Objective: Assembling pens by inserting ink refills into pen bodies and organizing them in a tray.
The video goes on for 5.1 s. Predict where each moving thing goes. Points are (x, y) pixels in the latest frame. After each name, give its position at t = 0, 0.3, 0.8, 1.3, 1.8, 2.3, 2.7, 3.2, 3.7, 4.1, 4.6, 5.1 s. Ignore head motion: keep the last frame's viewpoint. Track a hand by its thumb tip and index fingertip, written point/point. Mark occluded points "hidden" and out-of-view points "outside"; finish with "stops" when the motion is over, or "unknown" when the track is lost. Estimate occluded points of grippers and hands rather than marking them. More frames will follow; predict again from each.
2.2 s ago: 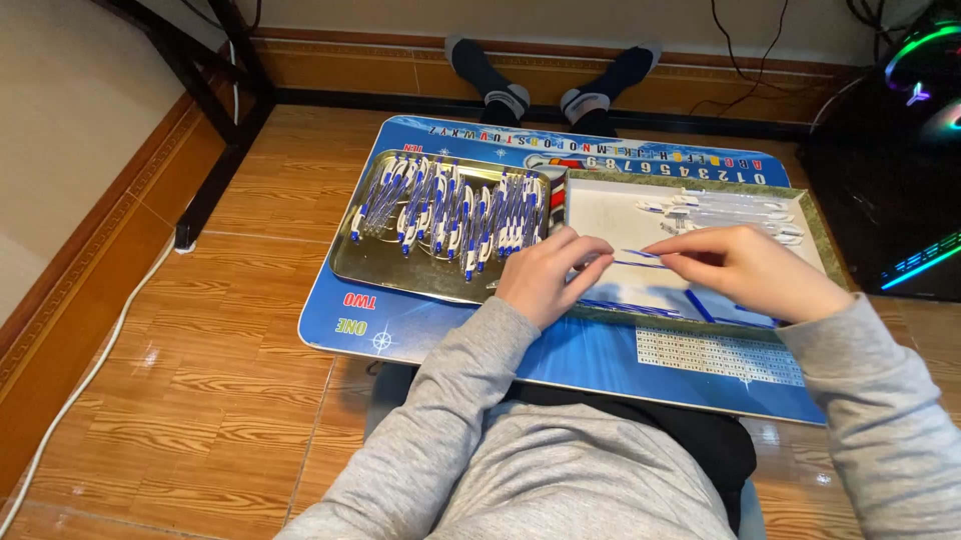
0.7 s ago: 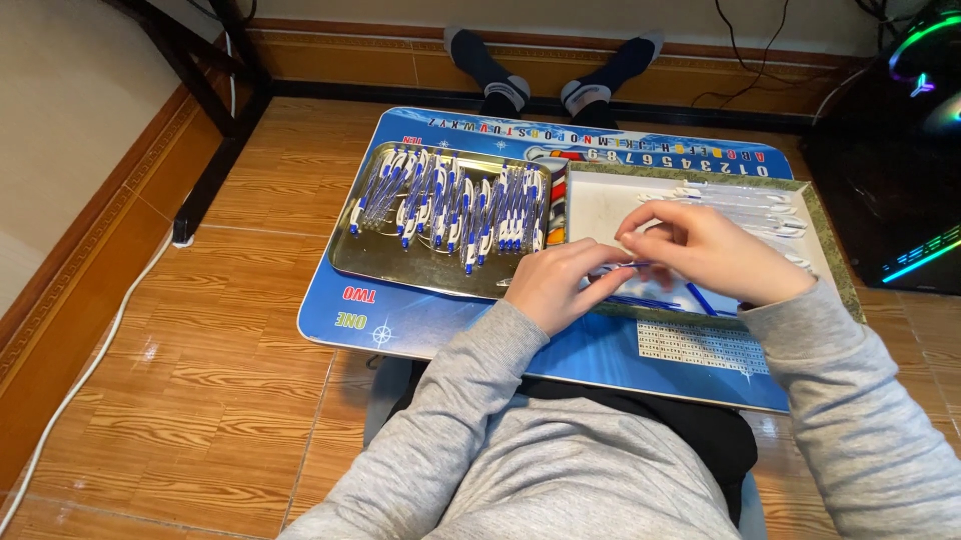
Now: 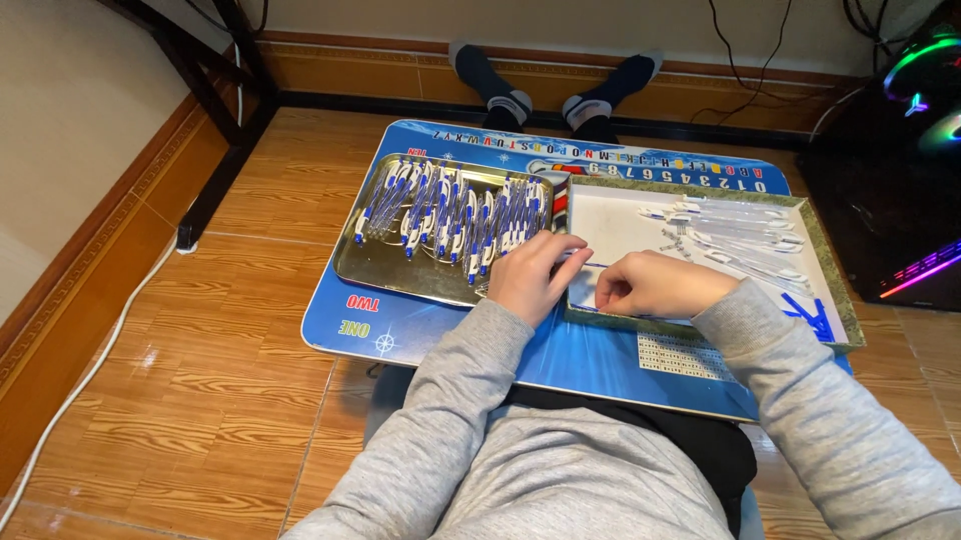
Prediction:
short blue pen plunger: hidden hidden hidden hidden hidden (798, 313) (793, 312) (624, 231) (608, 240) (607, 244) (590, 255) (583, 252)
right hand: (604, 313)/(609, 313) (604, 267)/(604, 264) (574, 231)/(573, 201) (584, 236)/(584, 208) (783, 282)/(792, 281) (787, 302)/(798, 297) (773, 296)/(788, 296) (625, 232)/(611, 224) (610, 237)/(601, 231) (611, 238)/(602, 234) (603, 252)/(595, 244) (599, 251)/(587, 239)

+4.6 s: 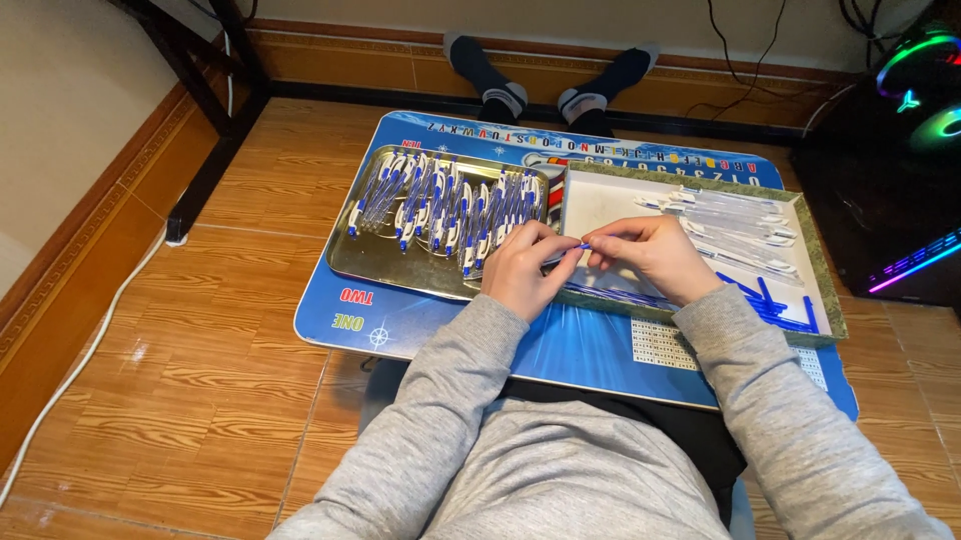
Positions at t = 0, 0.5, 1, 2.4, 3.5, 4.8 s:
clear pen barrel with white clip: (547, 261) (542, 256) (564, 227) (515, 223) hidden hidden
clear pen barrel with white clip: hidden hidden hidden (729, 258) (668, 237) (560, 273)
thin blue ink refill: (619, 255) (619, 255) (619, 255) (619, 255) (619, 255) (603, 281)
short blue pen plunger: (583, 246) (576, 243) (589, 210) hidden hidden hidden
left hand: (573, 251)/(572, 245) (574, 245)/(570, 239) (597, 223)/(590, 202) (537, 246)/(535, 235) (601, 252)/(594, 216) (575, 269)/(570, 270)
right hand: (596, 243)/(587, 235) (591, 242)/(580, 230) (620, 247)/(605, 189) (744, 259)/(740, 243) (660, 258)/(650, 234) (577, 257)/(559, 239)

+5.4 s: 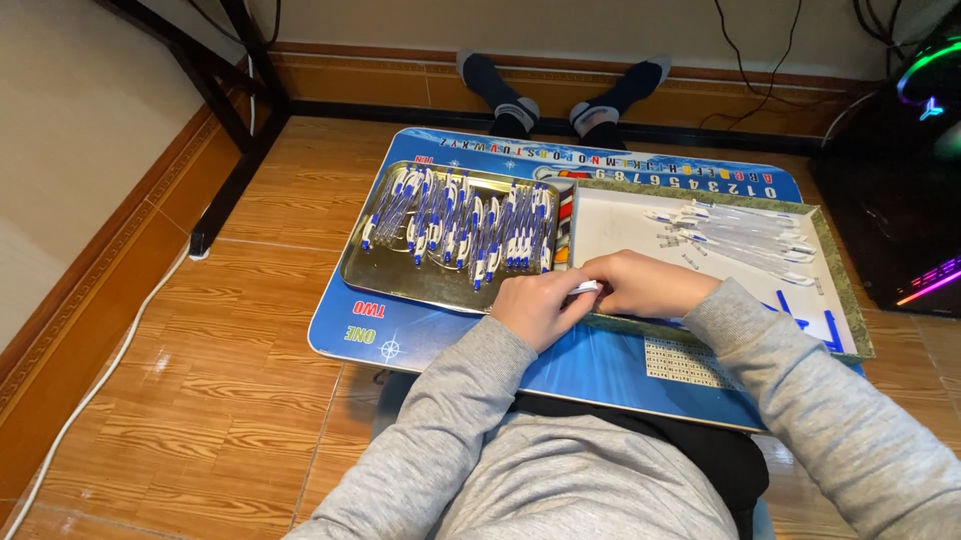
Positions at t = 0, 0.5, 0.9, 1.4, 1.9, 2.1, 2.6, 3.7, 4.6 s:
small metal spring: hidden hidden hidden hidden hidden (700, 239) (663, 251) (616, 268) (609, 265)
left hand: (592, 291)/(584, 289) (596, 291)/(587, 292) (595, 293)/(588, 293) (600, 292)/(590, 292) (602, 294)/(596, 298) (598, 293)/(592, 296) (612, 293)/(589, 290) (608, 279)/(609, 274) (605, 273)/(598, 270)
right hand: (601, 307)/(588, 304) (599, 305)/(597, 304) (661, 278)/(653, 274) (696, 261)/(696, 246) (709, 261)/(703, 254) (713, 264)/(705, 249) (672, 270)/(656, 251) (623, 275)/(613, 257) (619, 280)/(611, 257)

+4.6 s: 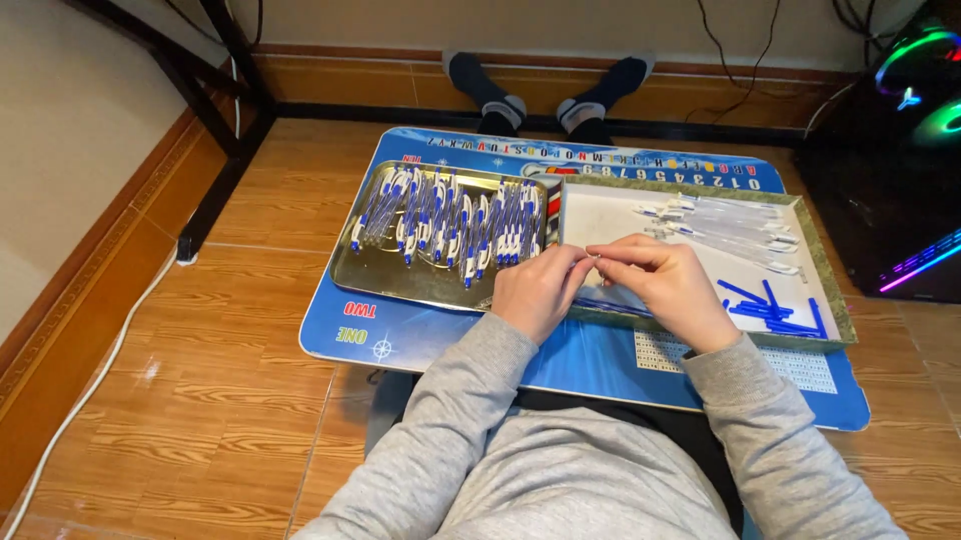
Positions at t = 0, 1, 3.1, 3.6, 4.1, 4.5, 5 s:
clear pen barrel with white clip: (568, 268) (566, 270) (534, 277) (538, 282) stops

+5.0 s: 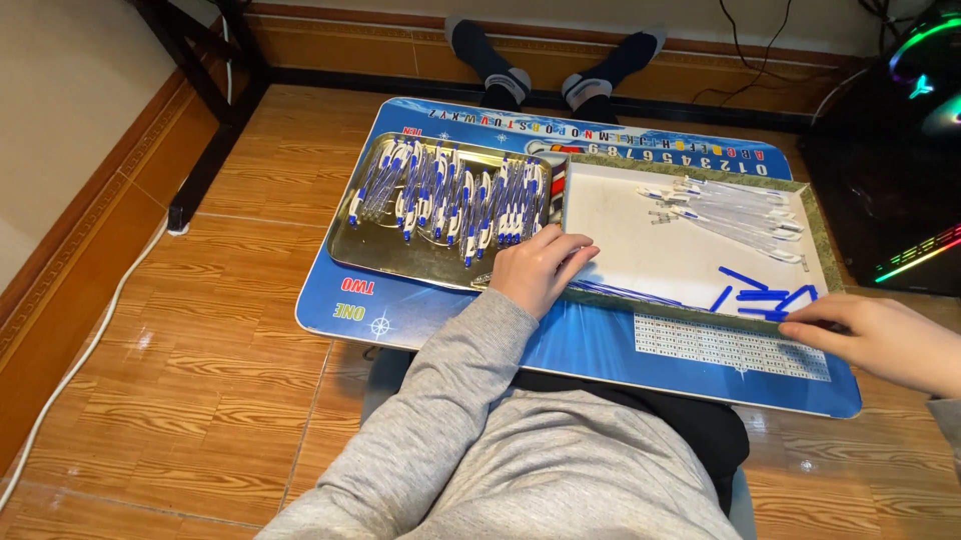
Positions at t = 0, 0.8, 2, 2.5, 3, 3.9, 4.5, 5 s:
right hand: (793, 339)/(803, 332) (745, 313)/(745, 292) (790, 276)/(786, 256) (794, 267)/(791, 254) (755, 263)/(754, 245) (675, 294)/(663, 277) (624, 304)/(618, 300) (633, 315)/(626, 305)

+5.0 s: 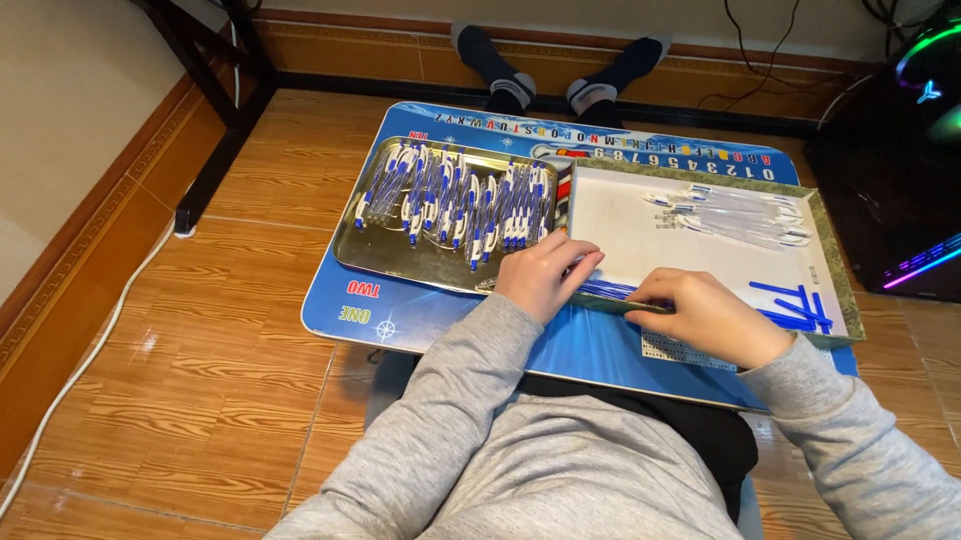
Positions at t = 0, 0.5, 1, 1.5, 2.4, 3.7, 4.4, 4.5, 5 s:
clear pen barrel with white clip: (553, 264) (553, 266) (555, 274) (554, 274) (568, 279) (552, 278) stops
thin blue ink refill: hidden (625, 294) (642, 291) (662, 258) (626, 267) hidden hidden hidden hidden
short blue pen plunger: hidden hidden hidden hidden hidden (810, 315) (620, 251) (615, 251) (613, 254)
left hand: (595, 253)/(591, 252) (593, 255)/(592, 254) (596, 263)/(589, 261) (597, 266)/(593, 263) (614, 274)/(609, 261) (593, 268)/(594, 250) (596, 269)/(595, 258) (592, 263)/(590, 254) (590, 262)/(593, 256)
right hand: (637, 318)/(630, 308) (633, 318)/(643, 314) (649, 295)/(646, 293) (670, 259)/(669, 259) (646, 285)/(634, 268) (804, 301)/(798, 292) (637, 248)/(642, 231) (631, 252)/(634, 231) (629, 254)/(625, 229)

